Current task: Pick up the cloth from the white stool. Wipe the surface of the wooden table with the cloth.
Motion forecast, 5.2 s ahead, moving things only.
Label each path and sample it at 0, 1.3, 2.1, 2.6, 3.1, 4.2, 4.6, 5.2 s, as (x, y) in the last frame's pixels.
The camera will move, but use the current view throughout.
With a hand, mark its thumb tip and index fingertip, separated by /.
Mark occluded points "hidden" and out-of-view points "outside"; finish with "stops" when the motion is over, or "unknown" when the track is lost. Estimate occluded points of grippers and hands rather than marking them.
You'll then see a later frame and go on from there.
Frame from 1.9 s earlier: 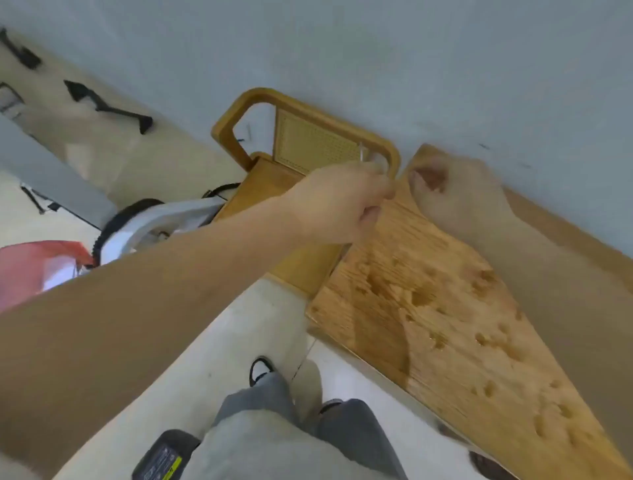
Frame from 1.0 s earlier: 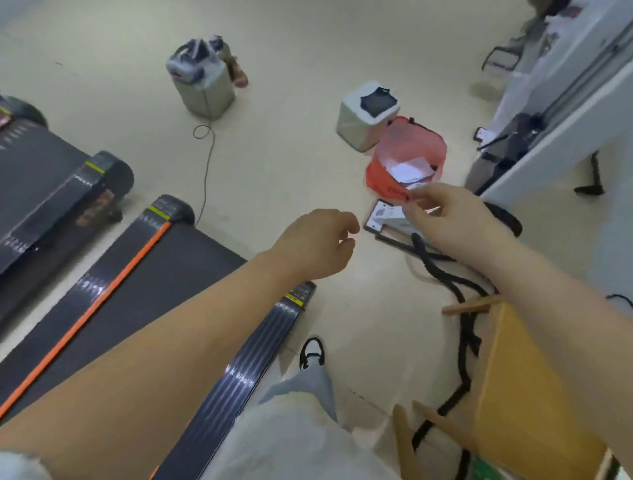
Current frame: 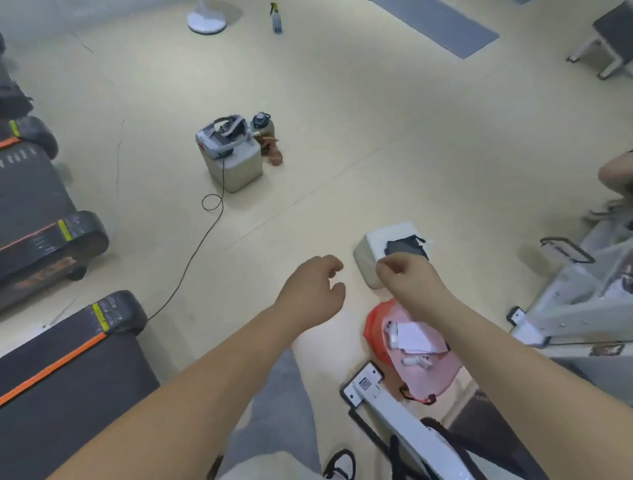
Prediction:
gray and green cloth: (405, 246) (410, 251) (317, 156) (109, 369) outside hidden hidden outside
left hand: (339, 284)/(340, 266) (375, 251)/(376, 251) (326, 126)/(313, 143) (69, 361)/(91, 358) outside unknown
right hand: (381, 266)/(376, 273) (399, 245)/(400, 246) (320, 123)/(324, 136) (16, 350)/(49, 352) outside unknown

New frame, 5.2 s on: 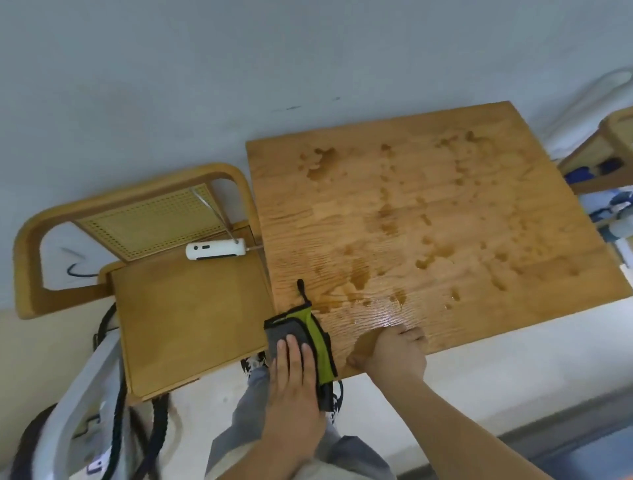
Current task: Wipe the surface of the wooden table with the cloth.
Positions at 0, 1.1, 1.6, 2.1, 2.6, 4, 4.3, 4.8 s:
gray and green cloth: (302, 346) (295, 304) (295, 286) (311, 298) (335, 328) (338, 321) (342, 290) (370, 295)
left hand: (315, 405)/(300, 351) (300, 341)/(298, 294) (304, 322)/(305, 279) (330, 335)/(327, 292) (344, 369)/(353, 322) (324, 362)/(348, 325) (359, 332)/(360, 288) (369, 336)/(386, 296)
right hand: (348, 354)/(410, 327) (351, 357)/(408, 321) (347, 356)/(407, 322) (396, 347)/(408, 331) (390, 354)/(425, 312) (384, 353)/(424, 309) (394, 351)/(424, 311) (398, 349)/(425, 309)

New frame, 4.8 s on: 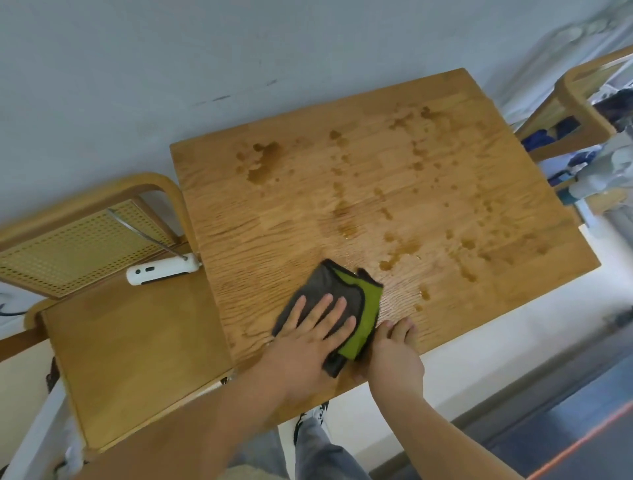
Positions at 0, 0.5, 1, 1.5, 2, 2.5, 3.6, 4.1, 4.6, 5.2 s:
gray and green cloth: (331, 312) (353, 304) (302, 284) (288, 337) (252, 301) (284, 274) (360, 330) (269, 346) (281, 318) (290, 271)
left hand: (335, 360)/(350, 310) (331, 341)/(364, 304) (289, 323)/(309, 281) (275, 389)/(291, 337) (283, 338)/(267, 292) (305, 315)/(299, 269) (367, 379)/(378, 329) (266, 398)/(270, 341) (274, 363)/(289, 316) (275, 313)/(301, 273)
right hand: (370, 364)/(395, 316) (372, 353)/(388, 314) (368, 371)/(393, 314) (370, 366)/(393, 317) (357, 372)/(395, 315) (368, 364)/(394, 317) (432, 356)/(425, 339) (340, 355)/(335, 325) (351, 325)/(340, 289) (369, 328)/(380, 297)

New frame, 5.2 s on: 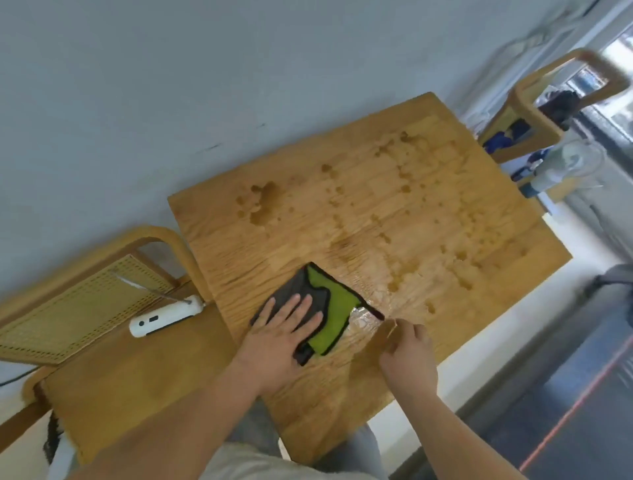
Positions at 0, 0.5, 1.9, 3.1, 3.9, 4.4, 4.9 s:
gray and green cloth: (310, 310) (385, 330) (274, 255) (257, 216) (254, 217) (249, 210) (214, 212)
left hand: (301, 352)/(321, 310) (384, 381)/(401, 339) (219, 259)/(222, 213) (221, 272)/(206, 206) (221, 272)/(206, 208) (222, 275)/(206, 209) (208, 263)/(164, 214)
right hand: (392, 354)/(395, 321) (436, 367)/(447, 345) (252, 278)/(263, 244) (236, 243)/(236, 213) (235, 251)/(231, 209) (224, 238)/(229, 205) (189, 244)/(189, 210)

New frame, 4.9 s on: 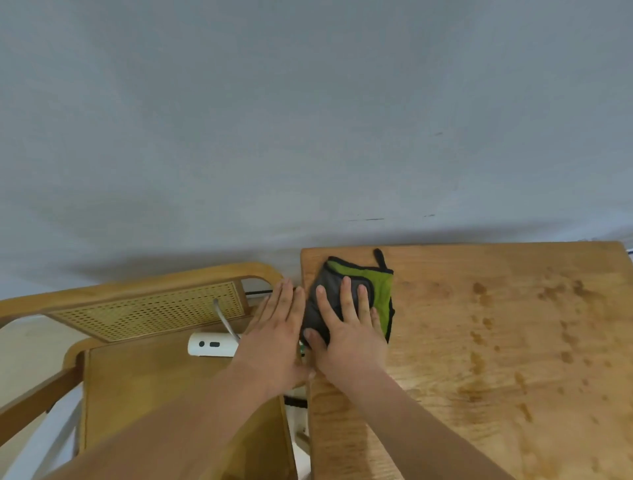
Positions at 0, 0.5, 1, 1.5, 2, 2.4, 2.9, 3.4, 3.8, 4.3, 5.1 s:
gray and green cloth: (350, 300) (342, 321) (398, 322) (395, 448) outside outside outside outside outside outside outside
left hand: (321, 356)/(298, 280) (300, 355)/(292, 277) (303, 377)/(329, 319) outside/(362, 416) outside outside outside outside outside outside outside
right hand: (309, 324)/(322, 283) (308, 356)/(313, 314) (362, 336)/(377, 302) outside/(362, 437) outside outside outside/(557, 464) outside/(531, 470) outside outside outside

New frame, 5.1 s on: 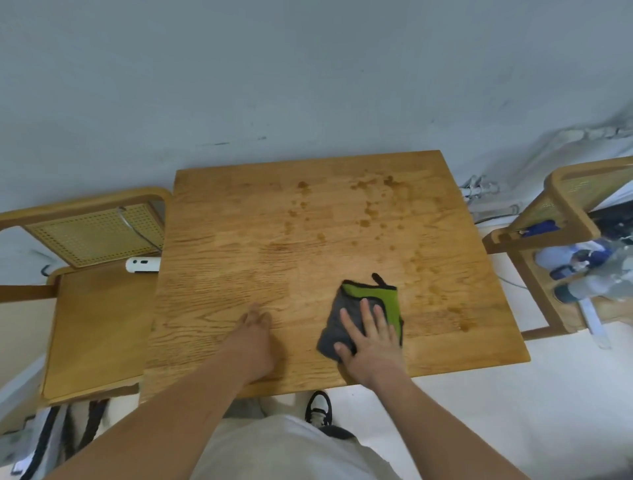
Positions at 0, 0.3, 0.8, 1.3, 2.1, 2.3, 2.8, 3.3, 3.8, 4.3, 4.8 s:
gray and green cloth: (362, 319) (383, 316) (297, 292) (295, 290) (325, 225) (289, 249) (326, 233) (301, 227) (284, 175) (290, 213) (331, 169)
left hand: (272, 348)/(267, 307) (283, 352)/(276, 307) (230, 327)/(227, 288) (225, 296)/(218, 243) (222, 299)/(216, 242) (222, 298)/(216, 241) (225, 257)/(225, 250) (254, 251)/(240, 203) (255, 253)/(235, 203) (257, 248)/(236, 199) (259, 247)/(236, 198)
right hand: (339, 339)/(347, 305) (350, 331)/(363, 302) (269, 313)/(278, 280) (269, 314)/(279, 292) (305, 246)/(314, 223) (268, 269)/(273, 243) (306, 249)/(315, 229) (279, 250)/(282, 228) (272, 193)/(272, 176) (273, 235)/(273, 215) (313, 185)/(321, 169)

